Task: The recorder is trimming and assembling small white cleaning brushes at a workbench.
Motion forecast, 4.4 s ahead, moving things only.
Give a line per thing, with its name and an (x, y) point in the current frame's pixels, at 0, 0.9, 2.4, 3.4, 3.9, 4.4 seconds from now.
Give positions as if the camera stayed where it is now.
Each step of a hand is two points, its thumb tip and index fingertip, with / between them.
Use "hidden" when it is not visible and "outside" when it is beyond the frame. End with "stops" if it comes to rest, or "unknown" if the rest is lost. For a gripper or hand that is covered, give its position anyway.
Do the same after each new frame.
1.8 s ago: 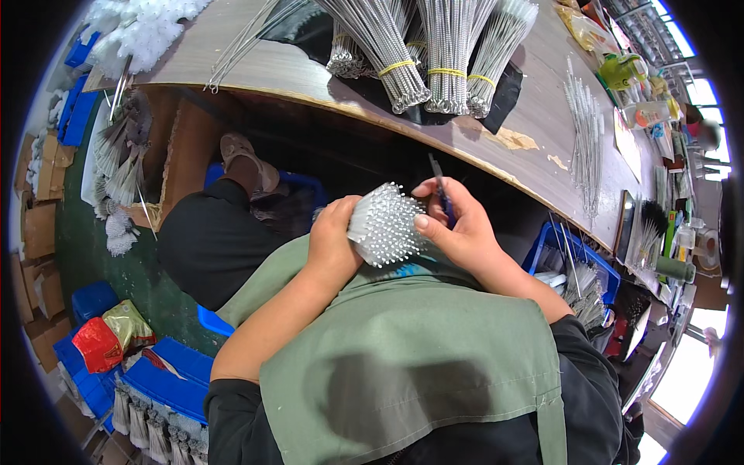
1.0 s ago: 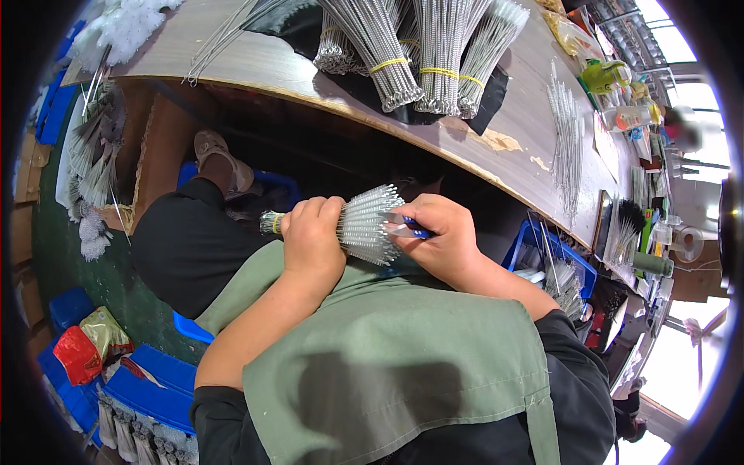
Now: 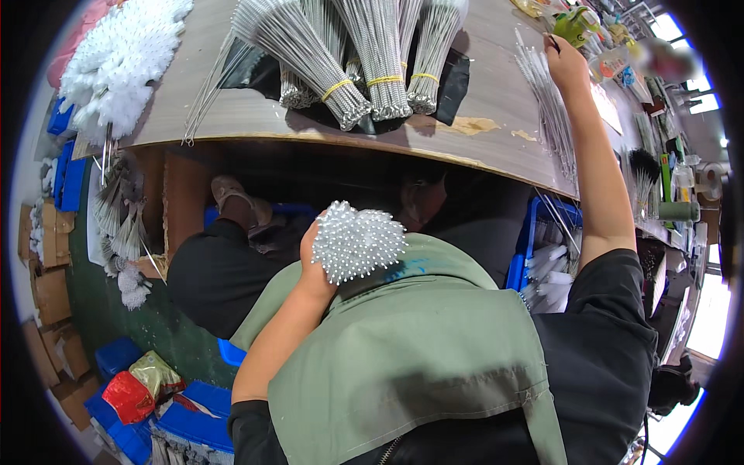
bundle of white wire brushes with yellow band: (355, 243) (340, 236) (354, 246) (358, 242) (359, 232) (359, 227)
blue-handled thread snips: (553, 44) (395, 206) (400, 217) (401, 213) (402, 208) (406, 201)
left hand: (338, 221)/(351, 214) (359, 242)/(358, 218) (342, 231)/(339, 213) (343, 232)/(337, 209) (352, 233)/(343, 213) (347, 238)/(338, 215)
right hand: (547, 42)/(549, 37) (378, 269)/(359, 203) (392, 270)/(368, 211) (394, 267)/(372, 210) (390, 262)/(374, 206) (397, 254)/(382, 204)

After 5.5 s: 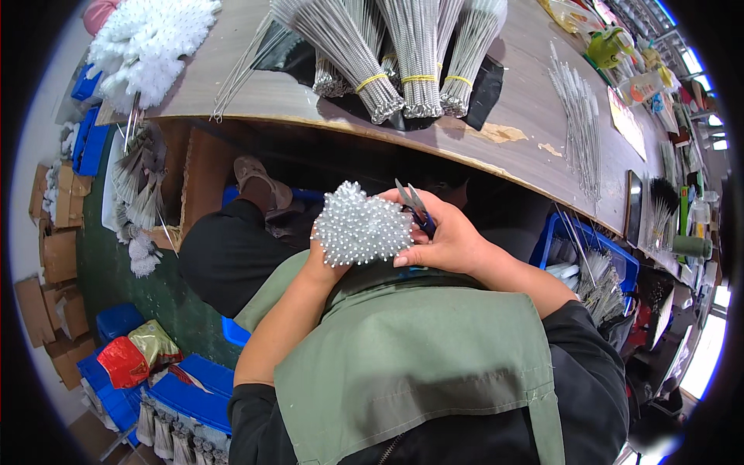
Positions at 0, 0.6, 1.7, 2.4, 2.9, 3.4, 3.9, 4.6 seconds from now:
bundle of white wire brushes with yellow band: (360, 228) (326, 200) (324, 219) (331, 223) (334, 224) (339, 221) stops
blue-handled thread snips: (416, 208) (408, 169) (395, 119) (401, 126) (409, 122) (426, 133) (422, 133) (415, 133)
left hand: (357, 217)/(365, 201) (364, 233)/(360, 183) (342, 232)/(342, 221) (347, 240)/(350, 222) (352, 234)/(350, 206) (359, 238)/(353, 205) stops
right hand: (394, 268)/(383, 204) (375, 239)/(368, 170) (355, 152)/(362, 149) (362, 157)/(380, 157) (375, 174)/(385, 162) (390, 180)/(397, 164) (384, 172)/(398, 168) (379, 184)/(380, 159)

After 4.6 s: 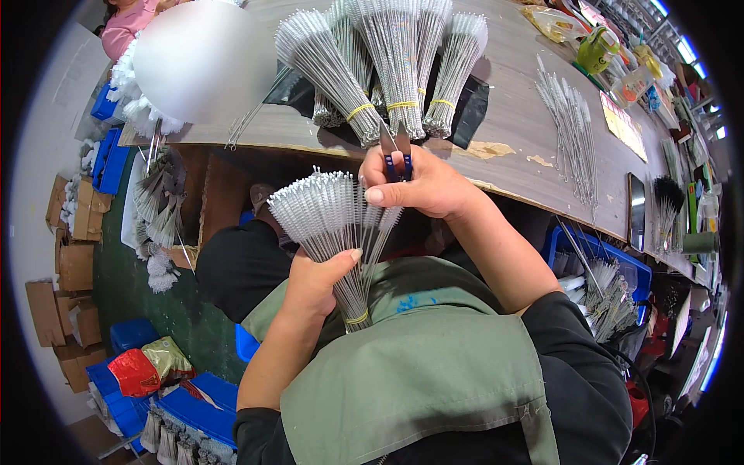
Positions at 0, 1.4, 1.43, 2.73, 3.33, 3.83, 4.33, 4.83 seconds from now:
bundle of white wire brushes with yellow band: (337, 236) (334, 227) (336, 227) (317, 239) (318, 241) (335, 238) (336, 249) (341, 251)
blue-handled thread snips: (396, 155) (384, 142) (383, 142) (347, 146) (354, 160) (278, 142) (316, 154) (322, 160)
left hand: (355, 253)/(350, 224) (359, 244)/(358, 219) (359, 244)/(358, 218) (342, 253)/(343, 243) (343, 258)/(340, 241) (346, 249)/(345, 230) (347, 261)/(350, 252) (354, 260)/(358, 245)
right hand: (366, 202)/(368, 180) (352, 176)/(373, 174) (356, 179)/(374, 176) (338, 198)/(325, 181) (337, 204)/(336, 199) (264, 162)/(287, 147) (323, 207)/(321, 186) (324, 206)/(331, 190)

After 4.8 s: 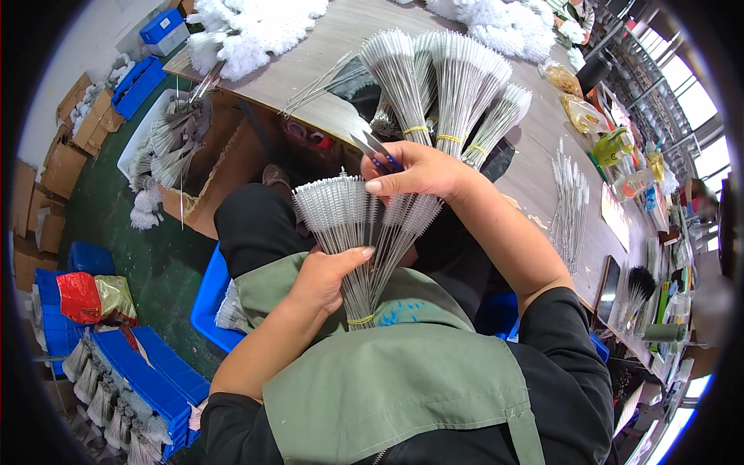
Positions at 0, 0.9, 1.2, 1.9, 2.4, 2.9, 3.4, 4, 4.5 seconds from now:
bundle of white wire brushes with yellow band: (360, 238) (364, 237) (365, 235) (371, 235) stops
blue-handled thread snips: (379, 155) (384, 154) (382, 147) (390, 152) (370, 146) (383, 143) (388, 144) (398, 153) (386, 151)
right hand: (368, 192)/(374, 183) (371, 194)/(375, 180) (373, 193)/(376, 179) (383, 188)/(384, 178) (366, 170)/(366, 172) (368, 185)/(377, 174) (376, 194)/(381, 180) (385, 194)/(390, 182) (382, 191)/(374, 173)

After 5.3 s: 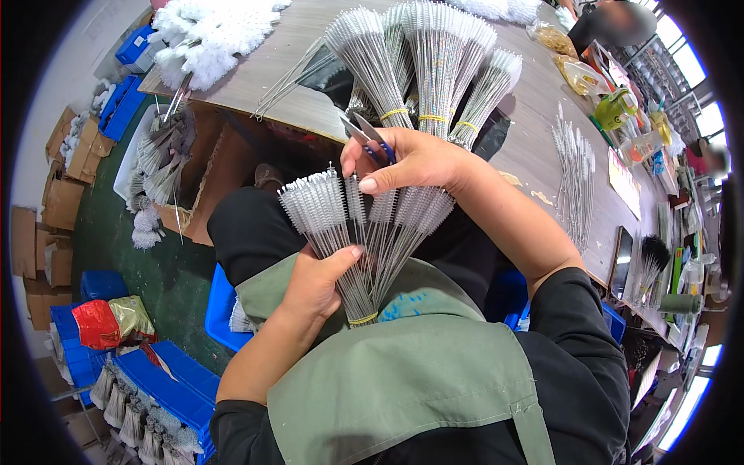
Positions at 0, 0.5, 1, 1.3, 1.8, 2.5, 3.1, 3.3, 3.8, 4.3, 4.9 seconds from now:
blue-handled thread snips: (371, 139) (372, 145) (372, 144) (429, 68) (389, 262) (385, 260) (380, 253) (376, 251) (382, 260) (391, 272) (385, 277)
left hand: (356, 250)/(357, 227) (357, 252)/(357, 230) (355, 251)/(360, 240) (365, 251)/(373, 232) (358, 246)/(368, 237) (359, 248)/(372, 245) (356, 245)/(369, 244) stops
right hand: (363, 195)/(353, 179) (364, 191)/(351, 182) (361, 173)/(342, 175) (399, 94)/(376, 104) (393, 248)/(379, 283) (391, 245)/(378, 280) (385, 252)/(376, 285) (382, 251)/(374, 283) (384, 247)/(378, 282) (394, 248)/(379, 286) (387, 256)/(371, 289)

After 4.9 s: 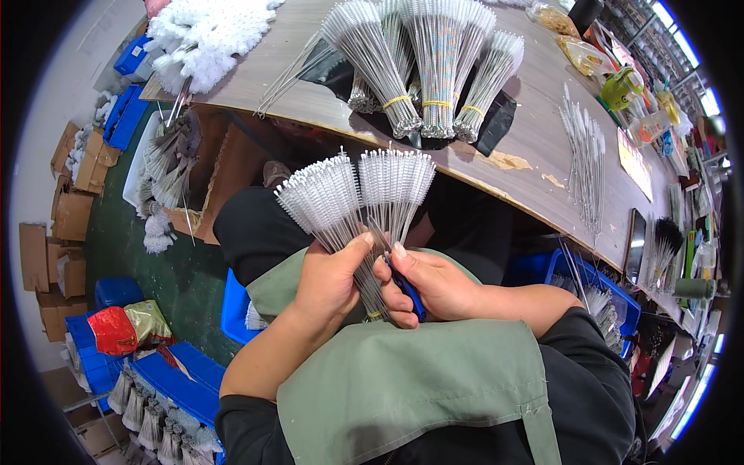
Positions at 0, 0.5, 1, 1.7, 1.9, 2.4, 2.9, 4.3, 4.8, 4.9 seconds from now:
bundle of white wire brushes with yellow band: (360, 219) (361, 216) (366, 222) (362, 225) (363, 226) (364, 228) (366, 228) (372, 227) stops
blue-handled thread snips: (395, 267) (393, 274) (427, 108) (345, 135) (336, 143) (340, 152) (344, 147) (359, 134) stops
left hand: (369, 233)/(376, 231) (370, 233)/(380, 232) (378, 235)/(381, 222) (359, 238)/(360, 223) (363, 240)/(363, 225) (362, 244)/(363, 223) (358, 244)/(364, 215) (368, 243)/(367, 215) (361, 241)/(358, 218) (362, 241)/(359, 218)
right hand: (396, 245)/(382, 280) (393, 245)/(376, 275) (412, 149)/(395, 151) (338, 175)/(346, 161) (335, 178)/(345, 162) (346, 184)/(343, 171) (348, 190)/(341, 176) (359, 184)/(354, 166) (363, 184)/(357, 165) (367, 185)/(355, 166)

